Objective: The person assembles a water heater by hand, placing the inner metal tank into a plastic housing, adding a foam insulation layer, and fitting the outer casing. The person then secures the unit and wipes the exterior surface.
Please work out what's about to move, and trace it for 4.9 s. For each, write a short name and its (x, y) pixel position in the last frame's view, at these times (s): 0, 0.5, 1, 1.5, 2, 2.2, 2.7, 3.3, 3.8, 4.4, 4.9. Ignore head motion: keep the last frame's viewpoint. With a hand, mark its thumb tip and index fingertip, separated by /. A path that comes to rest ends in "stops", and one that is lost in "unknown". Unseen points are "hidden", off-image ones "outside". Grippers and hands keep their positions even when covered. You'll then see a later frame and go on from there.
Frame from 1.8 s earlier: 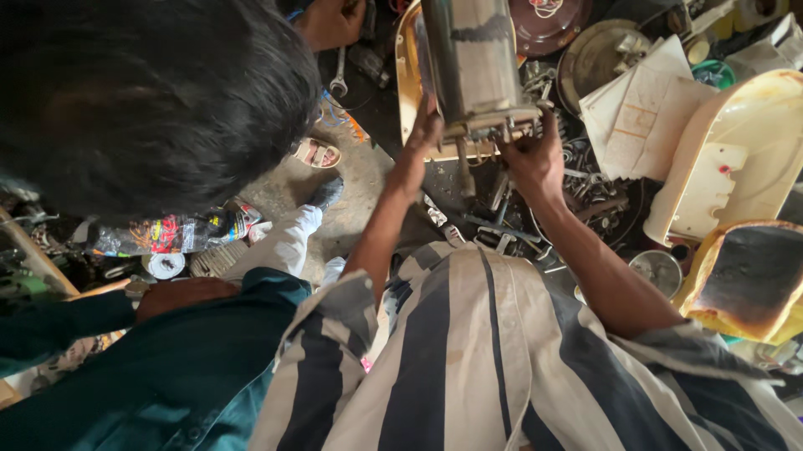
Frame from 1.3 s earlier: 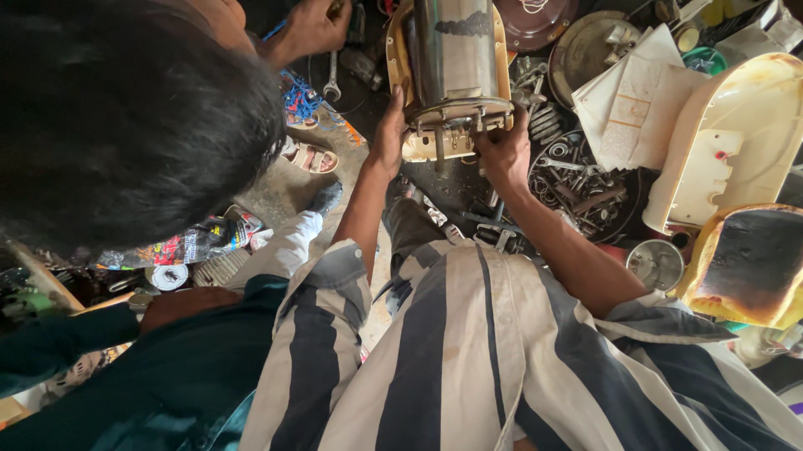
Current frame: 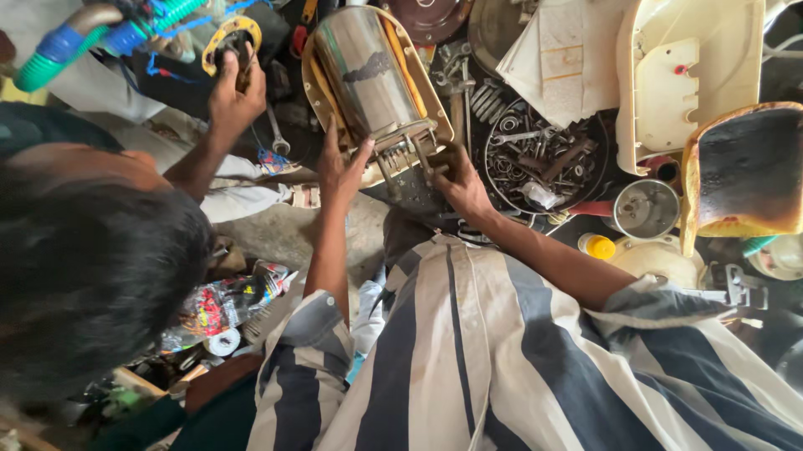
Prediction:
steel cylindrical heater tank: (373, 78) (374, 62) (372, 57) (366, 64) (355, 70) (357, 70) (365, 69) (356, 61) (333, 48) (330, 61) (344, 68)
left hand: (372, 142)/(333, 113) (360, 77)/(323, 28) (366, 40)/outside (346, 51)/outside (335, 55)/outside (338, 55)/outside (347, 60)/outside (347, 58)/(299, 1) (333, 64)/(287, 32) (349, 121)/(320, 120) (347, 137)/(334, 127)
right hand: (431, 176)/(438, 139) (423, 166)/(415, 164) (412, 162)/(407, 155) (398, 165)/(392, 160) (395, 167)/(393, 158) (393, 167)/(387, 167) (399, 167)/(388, 168) (405, 164)/(398, 164) (418, 162)/(412, 164) stops

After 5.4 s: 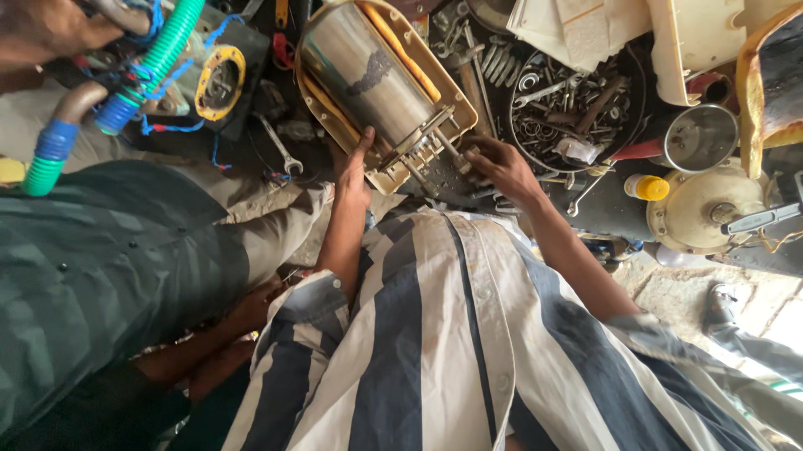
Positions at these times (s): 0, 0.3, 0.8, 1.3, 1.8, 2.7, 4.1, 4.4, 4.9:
steel cylindrical heater tank: (369, 78) (429, 129) stops
cream plastic back housing: (381, 90) (407, 104) stops
yellow foam insulation shell: (773, 85) (773, 85) (773, 85) outside (463, 42) (378, 58) (374, 62) (380, 70) (389, 75)
left hand: (370, 133)/(337, 122) (344, 113)/(290, 99) (367, 109)/(322, 74) (388, 142)/(351, 116) (451, 156)/(374, 125) (425, 125)/(358, 111) (425, 179)/(370, 174) (411, 191)/(367, 183) (393, 201)/(372, 189)
right hand: (469, 155)/(464, 142) (528, 179)/(519, 169) (695, 164)/(719, 151) outside (515, 92)/(507, 42) (413, 10)/outside (353, 58)/(328, 2) (433, 87)/(416, 26) (697, 71)/(701, 44)

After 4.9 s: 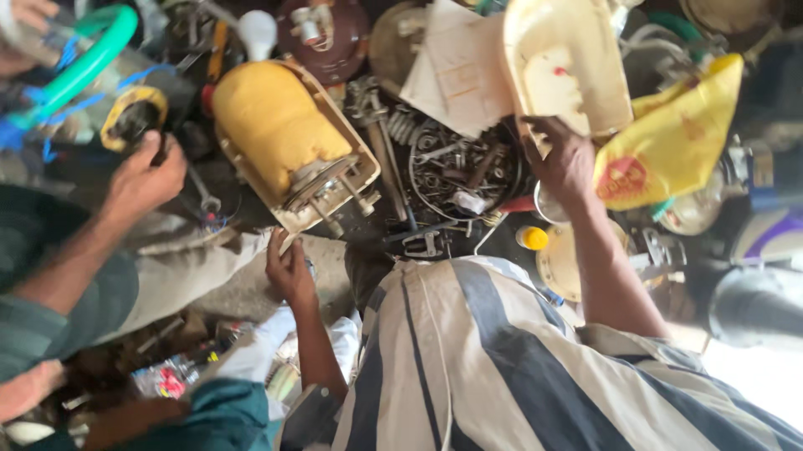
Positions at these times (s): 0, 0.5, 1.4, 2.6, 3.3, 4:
white plastic plate with red button: (555, 90) (555, 90) (556, 92) (553, 82) (458, 166) (461, 166)
left hand: (297, 242)/(278, 229) (295, 243)/(278, 229) (309, 254)/(294, 241) (327, 248)/(313, 238) (337, 256)/(323, 249) (342, 255)/(328, 249)
right hand: (525, 139)/(525, 119) (570, 128)/(581, 106) (574, 122)/(585, 100) (582, 96)/(582, 81) (473, 154)/(469, 133) (444, 172)/(439, 162)

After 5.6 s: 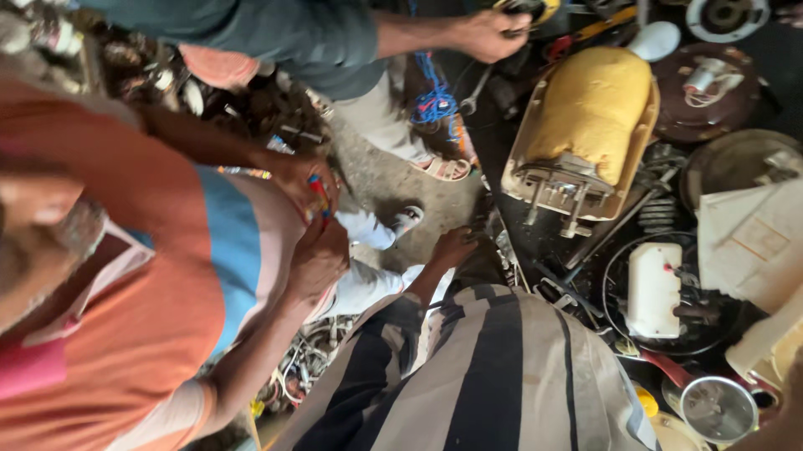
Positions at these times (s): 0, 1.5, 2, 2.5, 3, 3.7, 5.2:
cream outer casing with red indicator: (773, 351) (773, 351) (773, 351) (773, 351) (773, 351) (773, 351) outside
stained rounded plastic plate: outside outside outside outside (802, 323) (702, 298) (691, 288)
left hand: (488, 239)/(479, 223) (459, 256)/(453, 247) (452, 260)/(448, 250) stops
right hand: (802, 346)/(798, 353) outside (786, 376)/outside (788, 373)/outside (774, 366)/(789, 353) (711, 331)/(727, 320) outside

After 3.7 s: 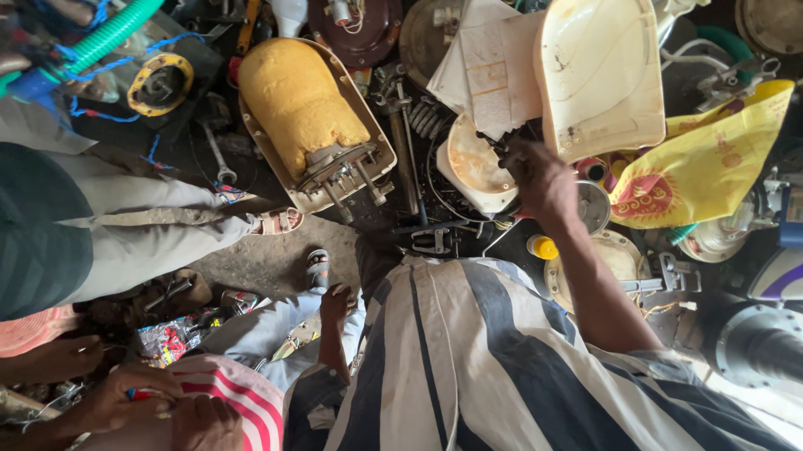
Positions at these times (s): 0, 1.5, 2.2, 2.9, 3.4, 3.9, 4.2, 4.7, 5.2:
cream outer casing with red indicator: (600, 73) (574, 60) (549, 50) (448, 85) (358, 79) (325, 75) (325, 79) (328, 88) (331, 92)
stained rounded plastic plate: (479, 155) (445, 175) stops
right hand: (518, 161)/(518, 145) (593, 106)/(594, 70) (589, 102)/(577, 74) (497, 128)/(471, 108) (409, 86)/(396, 73) (371, 79)/(373, 79) (371, 82)/(374, 76) (374, 93)/(374, 84) (378, 99)/(377, 89)

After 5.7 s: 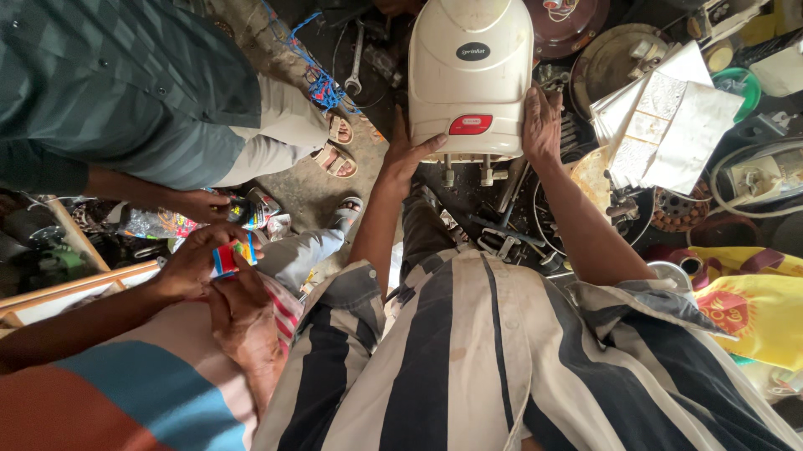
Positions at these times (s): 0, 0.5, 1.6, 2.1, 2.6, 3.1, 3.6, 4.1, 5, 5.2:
left hand: (445, 140)/(398, 107) (439, 128)/(397, 103) (449, 22)/outside (446, 28)/outside (447, 28)/(406, 3) (453, 27)/(408, 6) (455, 22)/outside (454, 26)/outside outside outside
right hand: (534, 91)/(531, 81) (535, 84)/(537, 72) outside outside outside outside outside outside (486, 170)/(537, 98) (489, 164)/(539, 102)

